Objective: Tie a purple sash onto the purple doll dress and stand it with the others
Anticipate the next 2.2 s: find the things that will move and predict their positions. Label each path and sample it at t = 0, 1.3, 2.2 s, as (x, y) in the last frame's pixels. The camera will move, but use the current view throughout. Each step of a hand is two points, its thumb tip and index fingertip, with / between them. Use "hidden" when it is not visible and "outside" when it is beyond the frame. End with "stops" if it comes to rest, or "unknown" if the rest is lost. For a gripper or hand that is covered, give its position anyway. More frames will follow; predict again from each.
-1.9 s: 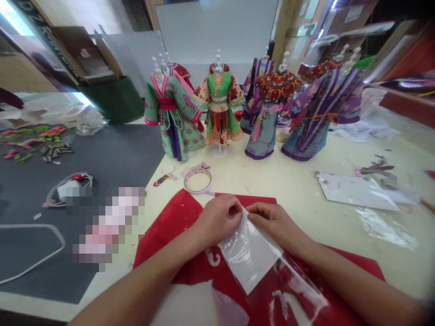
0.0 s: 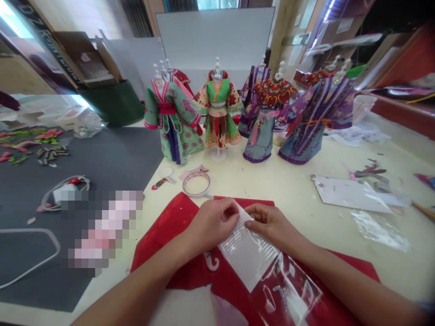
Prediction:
left hand: (237, 215)/(239, 219) (229, 211)/(227, 214) (227, 210)/(224, 214)

